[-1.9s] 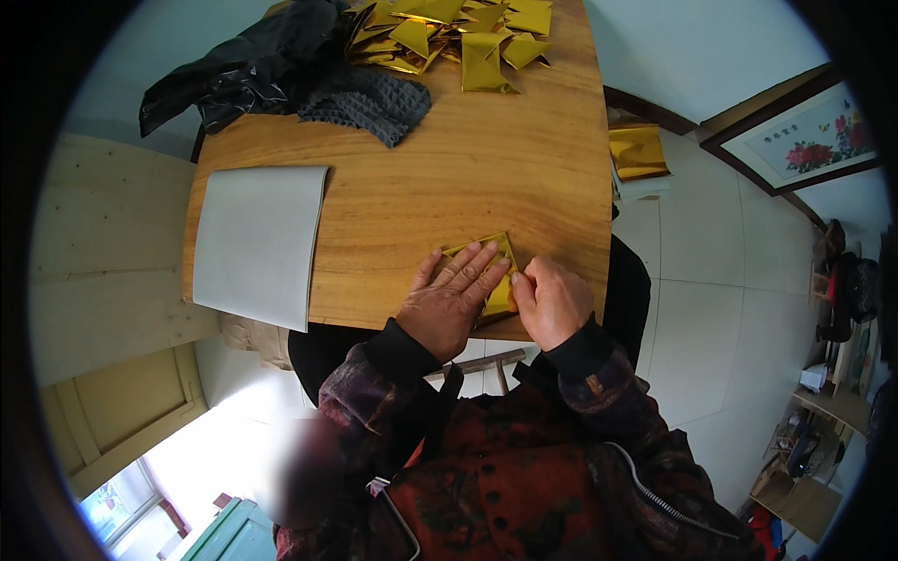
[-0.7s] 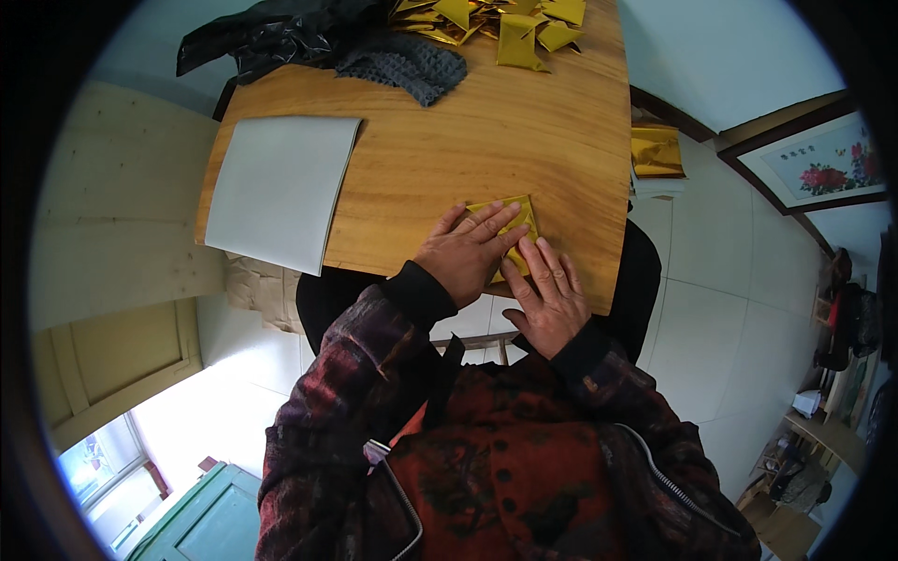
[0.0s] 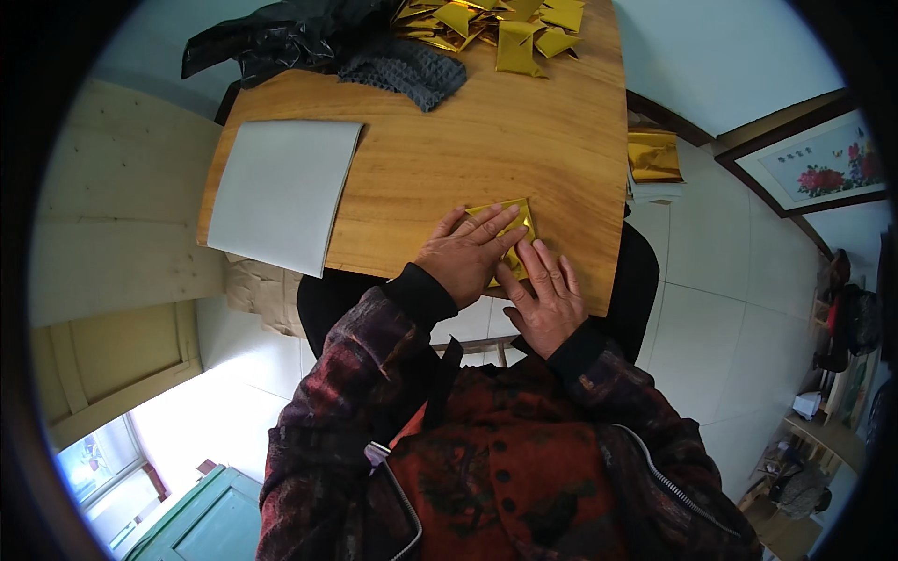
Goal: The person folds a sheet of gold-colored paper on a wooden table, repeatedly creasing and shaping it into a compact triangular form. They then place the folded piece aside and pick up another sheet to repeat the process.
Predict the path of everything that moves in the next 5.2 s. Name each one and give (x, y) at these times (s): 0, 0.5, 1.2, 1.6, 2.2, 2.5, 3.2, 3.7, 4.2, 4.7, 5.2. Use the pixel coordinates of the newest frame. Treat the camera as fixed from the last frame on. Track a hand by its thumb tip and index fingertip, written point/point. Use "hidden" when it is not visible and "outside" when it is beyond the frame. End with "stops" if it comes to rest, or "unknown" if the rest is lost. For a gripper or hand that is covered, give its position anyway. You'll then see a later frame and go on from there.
folded gold foil paper: (508, 238) (503, 237) (506, 239) (503, 238) (502, 239) (506, 238) (502, 241) (504, 240) (509, 249) (526, 263) (523, 252)
left hand: (499, 281)/(521, 227) (492, 267)/(514, 224) (481, 254)/(509, 225) (478, 263)/(511, 227) (486, 254)/(507, 228) (506, 247)/(509, 227) (515, 220)/(511, 170) (517, 213)/(513, 168) (511, 226)/(503, 200) (510, 233)/(491, 199) (501, 230)/(493, 219)
right hand: (515, 307)/(498, 268) (510, 311)/(488, 278) (498, 313)/(496, 273) (504, 308)/(495, 275) (506, 305)/(495, 272) (501, 306)/(493, 273) (503, 310)/(494, 273) (491, 320)/(468, 290) (535, 311)/(545, 272) (542, 267)/(554, 261) (537, 246)/(546, 236)

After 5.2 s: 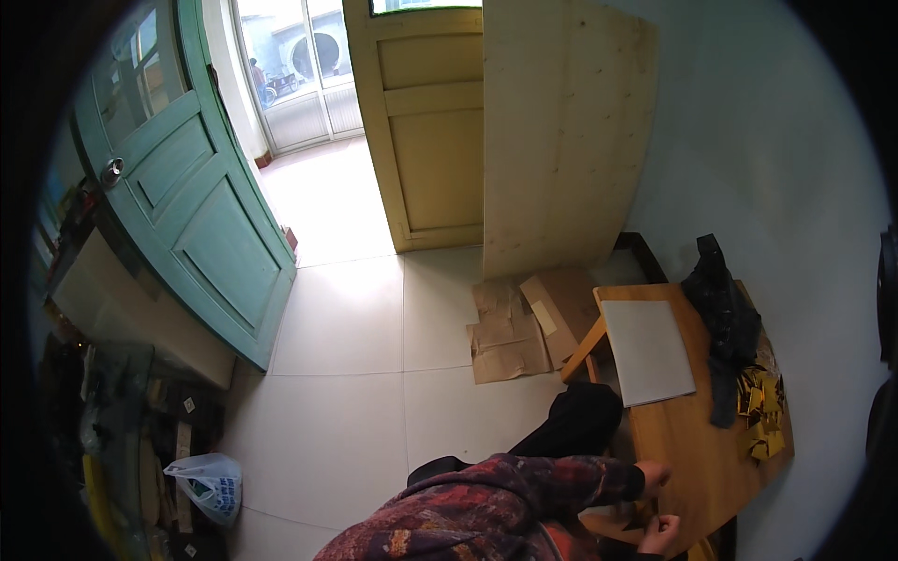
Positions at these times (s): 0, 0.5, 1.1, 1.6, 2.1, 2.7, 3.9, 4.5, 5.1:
folded gold foil paper: (644, 511) (662, 510) (661, 529) (656, 528) (674, 511) (678, 492) stops
left hand: (654, 492)/(658, 483) (641, 495)/(655, 498) (656, 499)/(652, 508) (665, 491)/(650, 507) (662, 488)/(669, 489) (658, 476)/(673, 471) (638, 505)/(665, 495) (638, 506)/(670, 491) (631, 516)/(664, 490)
right hand: (653, 515)/(659, 516) (651, 525)/(651, 528) (651, 533)/(643, 537) (643, 528)/(638, 539) (679, 509)/(673, 516) (620, 513)/(672, 500) (641, 535)/(677, 520) (614, 520)/(668, 502) (618, 522)/(668, 501)

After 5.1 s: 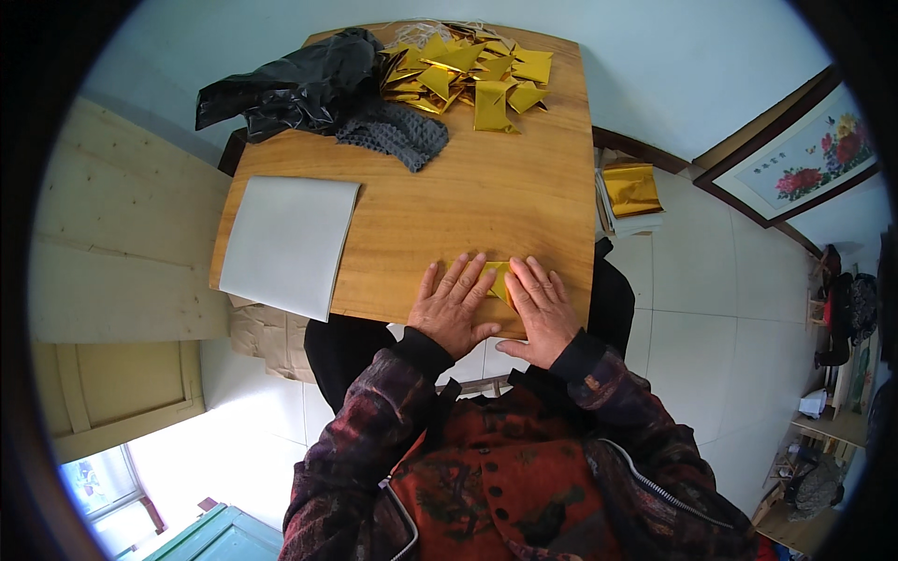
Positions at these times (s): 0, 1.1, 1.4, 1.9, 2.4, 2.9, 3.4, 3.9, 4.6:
folded gold foil paper: (492, 280) (477, 279) (471, 279) (481, 285) (480, 290) (478, 290) (472, 175) (439, 114) (439, 114)
left hand: (499, 329)/(488, 269) (485, 320)/(453, 261) (469, 318)/(440, 258) (469, 331)/(464, 270) (484, 326)/(485, 280) (480, 337)/(484, 293) (341, 343)/(311, 316) (300, 313)/(307, 299) (317, 306)/(315, 295)
right hand: (500, 346)/(506, 273) (495, 339)/(494, 268) (495, 334)/(493, 265) (494, 337)/(491, 277) (500, 339)/(493, 283) (506, 331)/(501, 289) (511, 183)/(516, 191) (391, 282)/(383, 266) (334, 304)/(330, 287)

